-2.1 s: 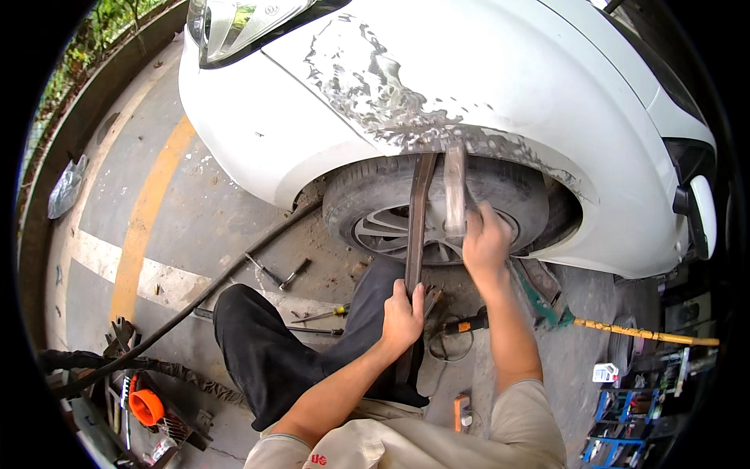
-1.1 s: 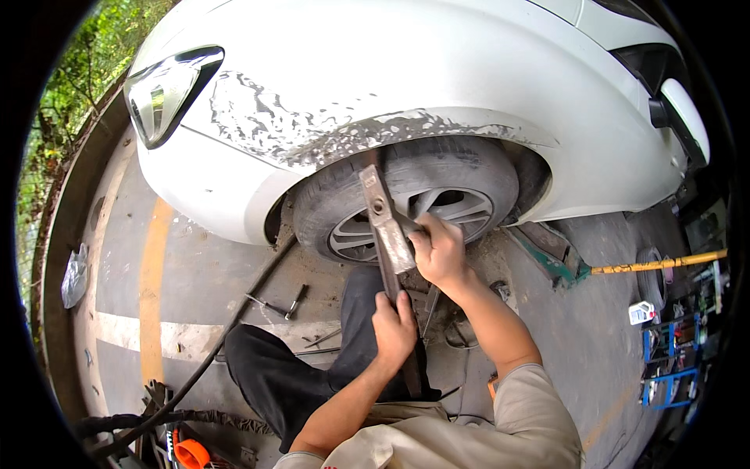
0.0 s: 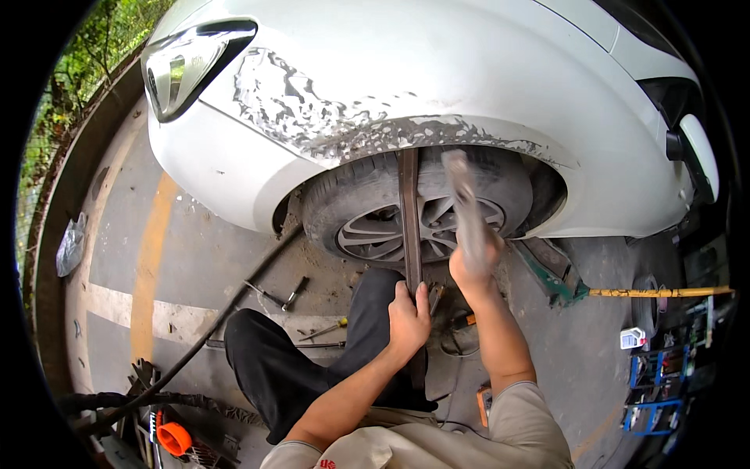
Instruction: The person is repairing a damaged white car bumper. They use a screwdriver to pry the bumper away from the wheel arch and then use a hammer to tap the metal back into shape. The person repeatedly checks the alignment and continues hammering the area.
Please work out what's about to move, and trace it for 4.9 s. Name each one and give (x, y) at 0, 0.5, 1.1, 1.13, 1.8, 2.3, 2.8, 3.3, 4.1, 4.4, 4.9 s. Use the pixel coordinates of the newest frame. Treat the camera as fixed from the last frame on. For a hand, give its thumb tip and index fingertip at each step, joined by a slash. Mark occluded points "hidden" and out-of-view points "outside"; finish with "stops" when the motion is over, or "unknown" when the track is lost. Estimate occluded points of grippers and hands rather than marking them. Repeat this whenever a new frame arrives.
steel hammer with dark handle: (466, 211) (496, 290) (416, 197) (411, 204) (411, 187) (450, 189) (401, 227) (371, 249) (379, 207) (365, 253) (367, 266)
long bent steel pry bar: (412, 260) (411, 264) (412, 265) (410, 271) (406, 265) (413, 260) (394, 266) (387, 271) (393, 265) (393, 266) (396, 282)
left hand: (422, 286)/(414, 297) (423, 284)/(415, 294) (422, 284)/(416, 294) (419, 284)/(413, 293) (418, 282)/(413, 293) (421, 282)/(414, 292) (403, 287)/(399, 295) (398, 284)/(394, 293) (401, 282)/(398, 290) (401, 286)/(398, 294) (402, 300)/(402, 306)
right hand: (456, 224)/(462, 230) (451, 239)/(462, 237) (433, 218)/(443, 222) (427, 223)/(437, 226) (429, 207)/(437, 211) (449, 210)/(453, 212) (408, 238)/(428, 234) (384, 247)/(409, 241) (398, 223)/(428, 216) (387, 236)/(420, 224) (386, 270)/(414, 254)

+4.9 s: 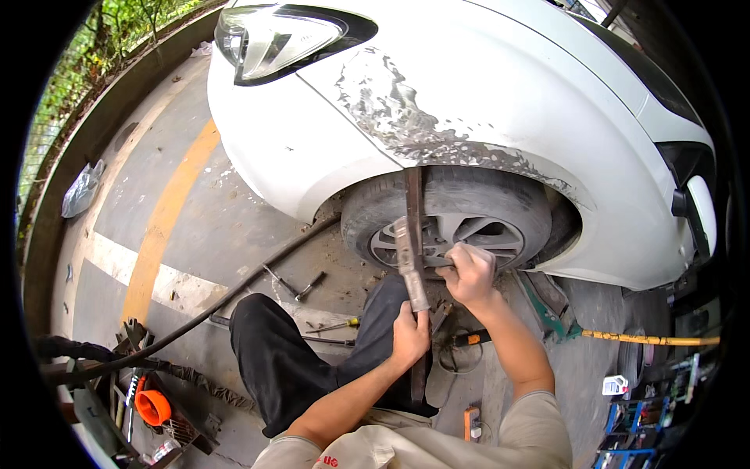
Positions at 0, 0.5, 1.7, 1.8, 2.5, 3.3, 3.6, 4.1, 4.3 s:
steel hammer with dark handle: (411, 263) (431, 238) (435, 234) (432, 234) (410, 237) (442, 234) (445, 233) (395, 207) (378, 252)
long bent steel pry bar: (420, 287) (422, 276) (417, 282) (417, 283) (399, 284) (408, 275) stops
left hand: (423, 304)/(420, 311) (430, 285)/(424, 292) (426, 282)/(420, 294) (426, 282)/(419, 295) (408, 296)/(402, 310) (414, 295)/(407, 305) stops
right hand: (430, 267)/(452, 259) (447, 245)/(466, 244) (448, 238)/(462, 236) (448, 234)/(462, 233) (432, 250)/(444, 255) (454, 245)/(462, 248) (452, 236)/(465, 240) (418, 226)/(438, 233) (406, 251)/(431, 249)

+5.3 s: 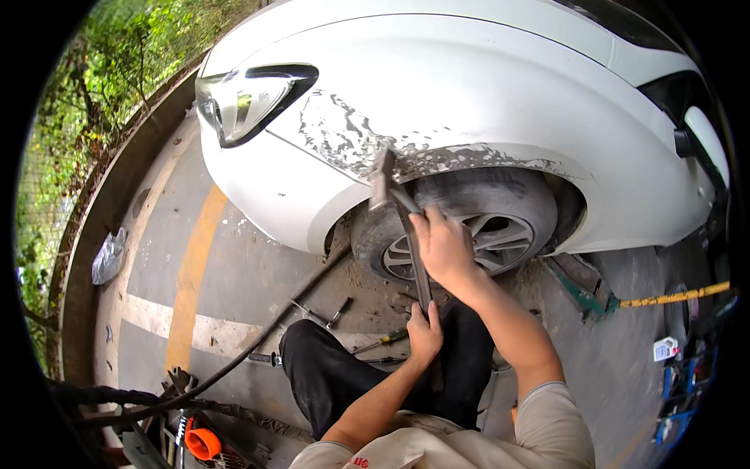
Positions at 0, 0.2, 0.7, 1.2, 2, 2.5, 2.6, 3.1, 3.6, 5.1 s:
steel hammer with dark handle: (386, 181) (341, 261) (376, 251) (399, 208) (372, 243) (372, 218) (368, 210) (367, 249) (426, 202) (444, 206)
long bent steel pry bar: (422, 284) (402, 233) (417, 298) (416, 288) (414, 296) (416, 291) (416, 292) (413, 295) (413, 290) (435, 284)
right hand: (410, 218)/(424, 226) (387, 259)/(406, 256) (402, 256)/(421, 248) (423, 232)/(434, 234) (399, 250)/(418, 248) (395, 243)/(416, 241) (397, 231)/(416, 234) (402, 245)/(421, 245) (437, 229)/(447, 236) (454, 227)/(459, 231)

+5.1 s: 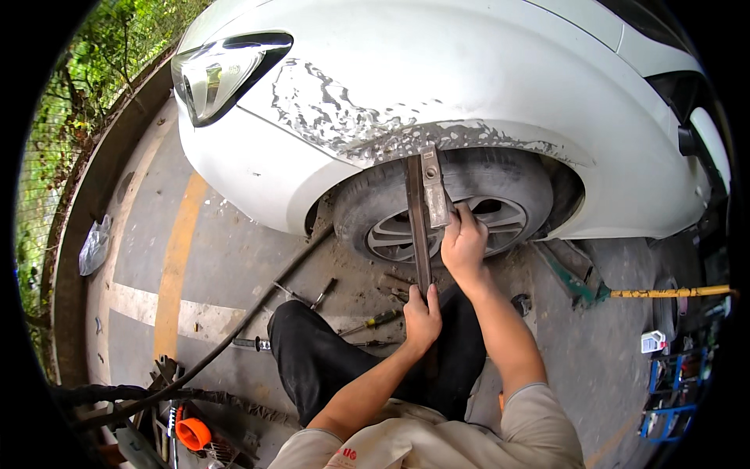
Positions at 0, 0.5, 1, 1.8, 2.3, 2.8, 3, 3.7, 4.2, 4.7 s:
steel hammer with dark handle: (435, 186) (477, 233) (417, 191) (394, 198) (387, 226) (401, 240) (392, 224) (451, 184) (461, 217) (439, 207)
right hand: (445, 210)/(450, 214) (454, 228)/(457, 218) (426, 218)/(442, 222) (415, 219)/(431, 223) (403, 236)/(419, 236) (415, 237)/(431, 233) (416, 233)/(429, 232) (454, 216)/(453, 221) (459, 228)/(459, 231) (441, 222)/(445, 221)

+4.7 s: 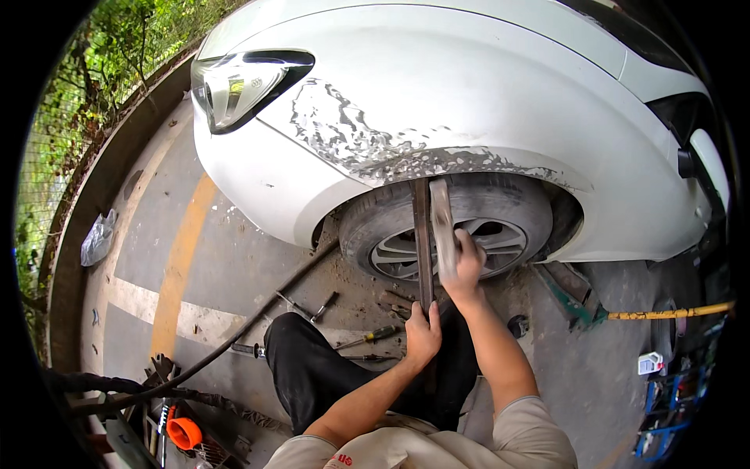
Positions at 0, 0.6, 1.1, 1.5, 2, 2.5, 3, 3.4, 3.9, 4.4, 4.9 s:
steel hammer with dark handle: (443, 227) (430, 241) (436, 205) (454, 213) (405, 204) (453, 214) (500, 205) (493, 198) (379, 212) (363, 203) (316, 162)
long bent steel pry bar: (425, 286) (429, 289) (431, 287) (429, 297) (410, 292) (388, 303) (355, 326) (352, 357) (355, 340) (330, 337) (299, 328)
left hand: (434, 303)/(427, 313) (439, 303)/(431, 312) (438, 308)/(433, 317) (435, 317)/(431, 329) (412, 313)/(406, 326) (384, 319)/(377, 332) (350, 345)/(343, 352) (353, 366)/(351, 372) (370, 358)/(361, 362) (330, 332)/(337, 336) (263, 320)/(268, 320)
right hand: (444, 242)/(448, 242) (436, 245)/(449, 245) (445, 226)/(455, 231) (461, 230)/(466, 232) (426, 229)/(438, 232) (453, 232)/(449, 233) (490, 221)/(482, 224) (481, 219)/(475, 222) (409, 229)/(429, 231) (393, 221)/(407, 223) (356, 192)/(374, 195)

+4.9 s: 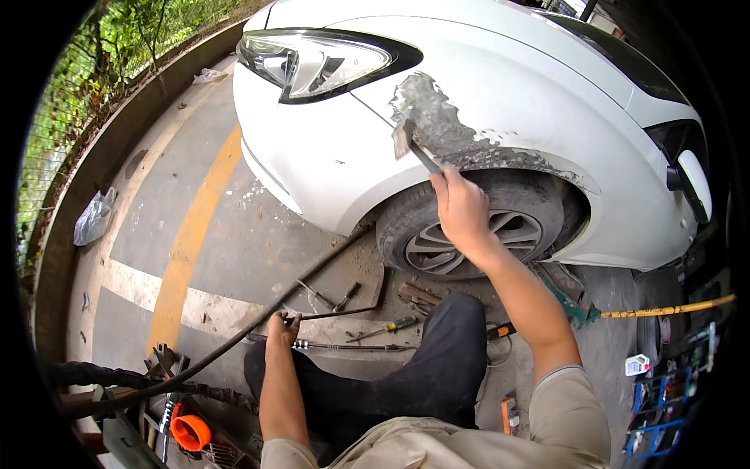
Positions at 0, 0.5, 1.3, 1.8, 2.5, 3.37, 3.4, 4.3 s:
steel hammer with dark handle: (408, 141) (413, 109) (396, 321) stops
long bent steel pry bar: (328, 314) (347, 303) stops
left hand: (281, 309)/(285, 309) (286, 292)/(288, 290) (294, 199)/(280, 210) (315, 207)/(310, 227) (377, 85)/(366, 59) (409, 150)/(427, 92) (409, 149)/(428, 93) (405, 165)/(413, 101)
right hand: (433, 174)/(442, 179) (432, 148)/(441, 161) (398, 244)/(395, 242) (427, 173)/(424, 175) (425, 182)/(427, 182) (411, 165)/(407, 167) (412, 164)/(409, 166) (418, 170)/(411, 174)

